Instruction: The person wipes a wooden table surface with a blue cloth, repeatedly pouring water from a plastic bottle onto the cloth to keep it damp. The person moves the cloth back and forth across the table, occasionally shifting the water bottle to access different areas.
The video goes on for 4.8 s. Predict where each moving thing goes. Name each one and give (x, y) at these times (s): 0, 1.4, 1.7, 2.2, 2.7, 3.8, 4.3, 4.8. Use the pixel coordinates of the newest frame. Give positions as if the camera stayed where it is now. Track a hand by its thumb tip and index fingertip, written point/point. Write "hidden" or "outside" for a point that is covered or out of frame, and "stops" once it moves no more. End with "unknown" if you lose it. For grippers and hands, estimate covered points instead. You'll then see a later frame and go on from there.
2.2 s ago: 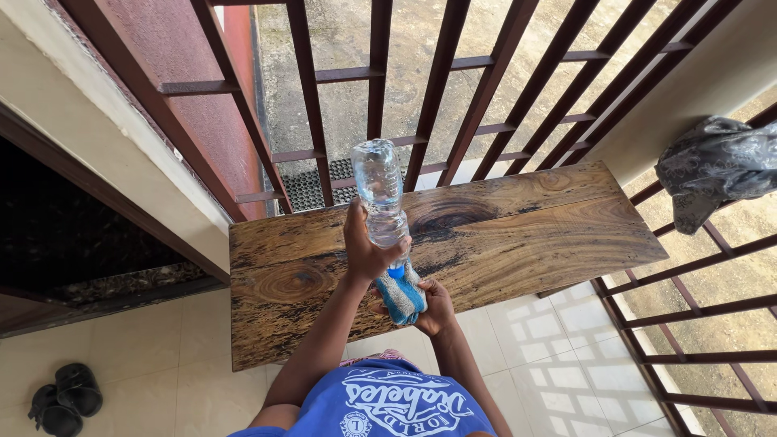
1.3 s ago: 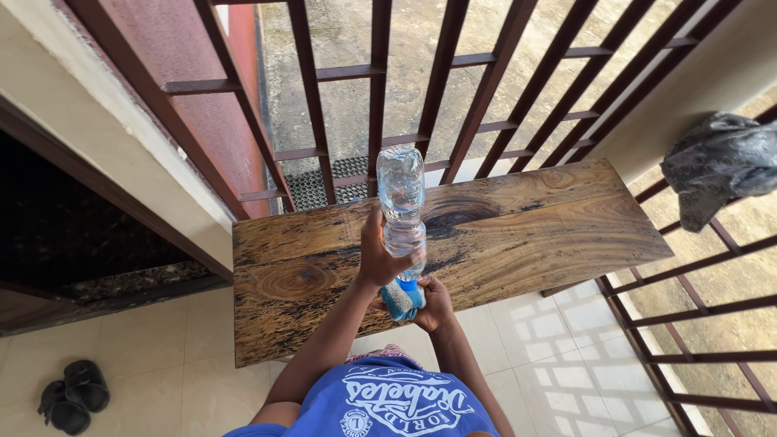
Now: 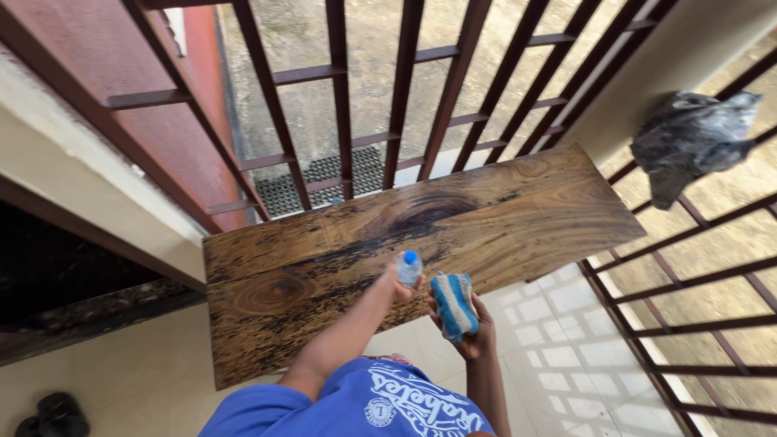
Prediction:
blue and white striped cloth: (454, 306) (311, 303) (259, 305) (247, 252) (240, 242) (218, 253) (217, 240) (250, 222)
left hand: (403, 245)/(422, 265) (242, 287)/(241, 294) (219, 303)/(203, 313) (248, 305)/(226, 286) (248, 298)/(226, 281) (254, 299)/(234, 282) stops
right hand: (475, 293)/(442, 286) (311, 292)/(300, 301) (261, 287)/(252, 299) (243, 259)/(256, 245) (238, 250)/(235, 239) (223, 259)/(218, 255) (217, 251)/(215, 244) (249, 228)/(250, 221)

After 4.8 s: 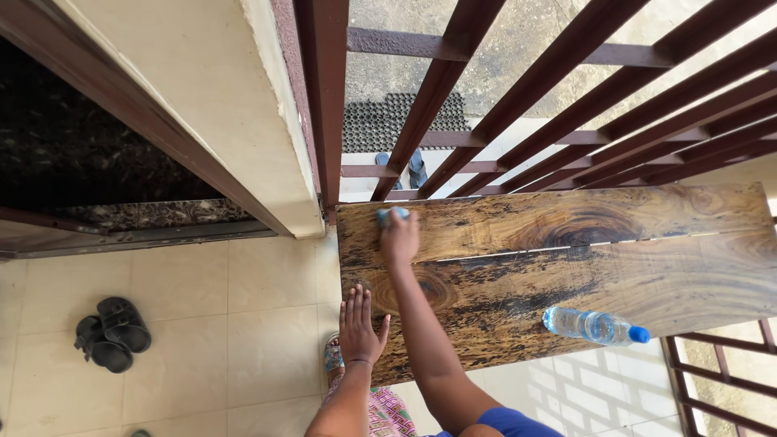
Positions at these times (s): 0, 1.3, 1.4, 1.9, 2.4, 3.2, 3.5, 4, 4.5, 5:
blue and white striped cloth: (391, 216) (374, 203) (355, 214) (376, 209) (404, 235) (426, 216) (411, 258) (419, 233) (440, 227) (443, 273)
right hand: (388, 223)/(390, 215) (367, 209)/(370, 199) (357, 225)/(357, 215) (375, 217)/(374, 206) (403, 243)/(407, 231) (425, 223)/(430, 213) (410, 268)/(413, 256) (418, 246)/(421, 232) (435, 231)/(441, 226) (441, 280)/(447, 275)

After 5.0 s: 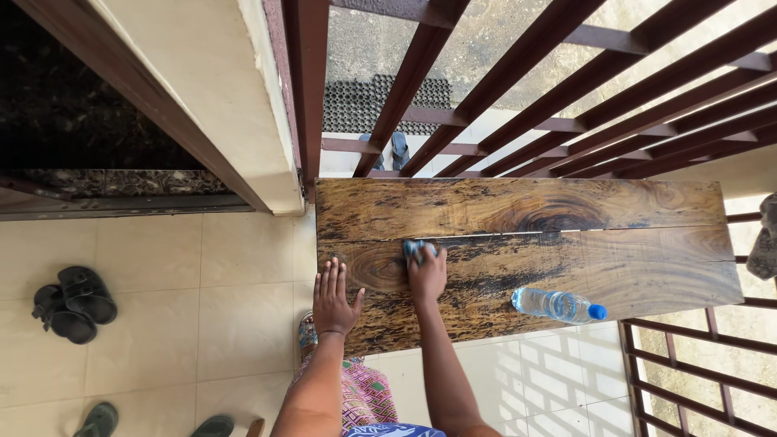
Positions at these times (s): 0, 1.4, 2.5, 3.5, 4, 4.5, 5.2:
blue and white striped cloth: (416, 250) (342, 247) (359, 305) (361, 330) (403, 283) (436, 280) (430, 253)
left hand: (363, 288)/(341, 263) (308, 280)/(304, 263) (285, 279)/(286, 271) (352, 290)/(343, 270) (364, 292)/(347, 265) stops
right hand: (414, 257)/(421, 253) (343, 253)/(341, 240) (363, 323)/(360, 309) (354, 347)/(357, 336) (400, 294)/(402, 286) (431, 286)/(439, 282) (422, 262)/(432, 255)

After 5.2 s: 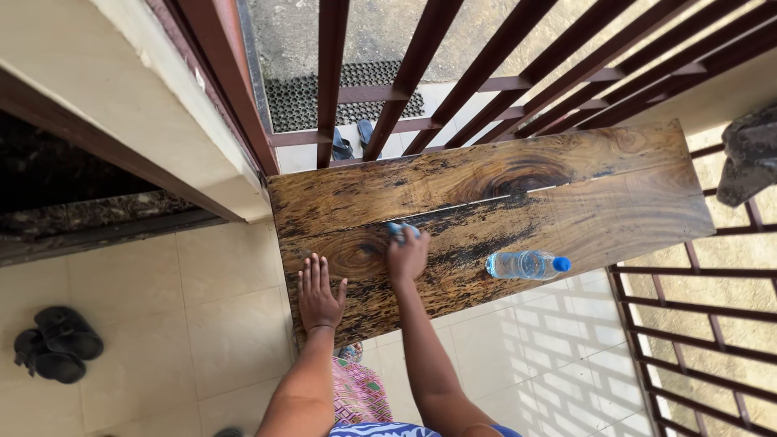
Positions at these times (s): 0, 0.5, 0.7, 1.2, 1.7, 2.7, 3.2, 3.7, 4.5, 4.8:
blue and white striped cloth: (401, 232) (402, 231) (378, 215) (387, 175) (390, 172) (360, 258) (390, 236) (425, 250) (418, 258) (389, 292)
right hand: (394, 242)/(403, 234) (404, 241)/(407, 236) (378, 223)/(382, 210) (383, 182)/(387, 174) (389, 176)/(398, 171) (360, 276)/(361, 260) (389, 247)/(390, 237) (423, 258)/(427, 249) (411, 265)/(417, 255) (383, 304)/(389, 290)

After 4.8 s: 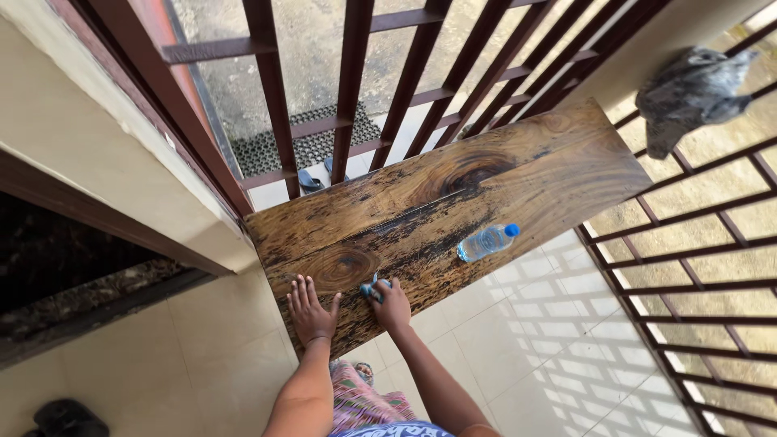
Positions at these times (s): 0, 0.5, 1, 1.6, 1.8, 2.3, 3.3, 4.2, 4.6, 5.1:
clear plastic water bottle with blue cap: (487, 242) (487, 242) (487, 242) (503, 235) (506, 239) (483, 275) (458, 258) (427, 292) (359, 270) (330, 256)
blue and white striped cloth: (374, 289) (419, 325) (507, 290) (560, 258) (570, 250) (531, 247) (507, 242) (488, 265) (462, 258) (437, 263)
left hand: (338, 293)/(306, 276) (353, 308)/(313, 270) (408, 259)/(380, 251) (530, 243)/(520, 220) (535, 251)/(529, 223) (522, 289)/(505, 270) (505, 269)/(475, 255) (453, 310)/(426, 274) (378, 280)/(348, 243) (350, 263)/(323, 243)
right hand: (371, 301)/(373, 287) (415, 307)/(421, 293) (515, 277)/(495, 273) (576, 242)/(547, 244) (587, 233)/(558, 237) (541, 229)/(526, 235) (516, 222)/(503, 225) (490, 242)/(472, 255) (470, 237)/(446, 251) (434, 247)/(427, 249)

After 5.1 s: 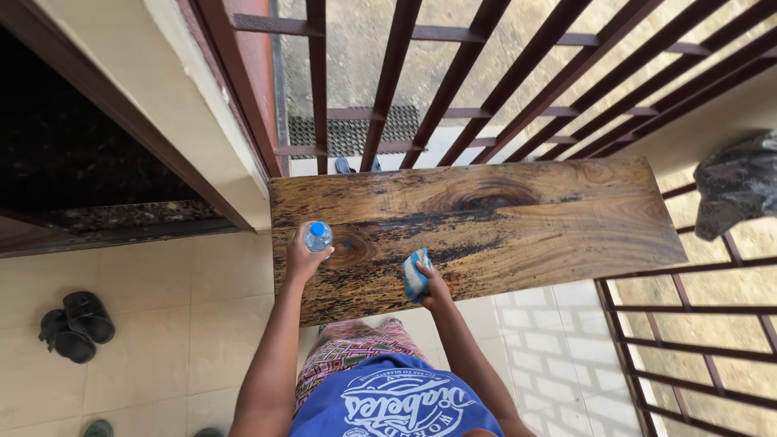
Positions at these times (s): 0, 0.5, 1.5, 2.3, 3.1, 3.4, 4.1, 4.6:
blue and white striped cloth: (416, 274) (409, 241) (372, 241) (419, 273) (466, 243) (422, 225) (414, 230) (411, 208)
left hand: (333, 249)/(315, 224) (332, 282)/(317, 281) (365, 229)/(361, 230) (386, 245)/(372, 221) stops
right hand: (417, 259)/(411, 259) (401, 249)/(408, 241) (370, 258)/(370, 244) (417, 280)/(415, 271) (460, 244)/(470, 239) (421, 234)/(420, 224) (411, 239)/(411, 229) (410, 217)/(410, 209)

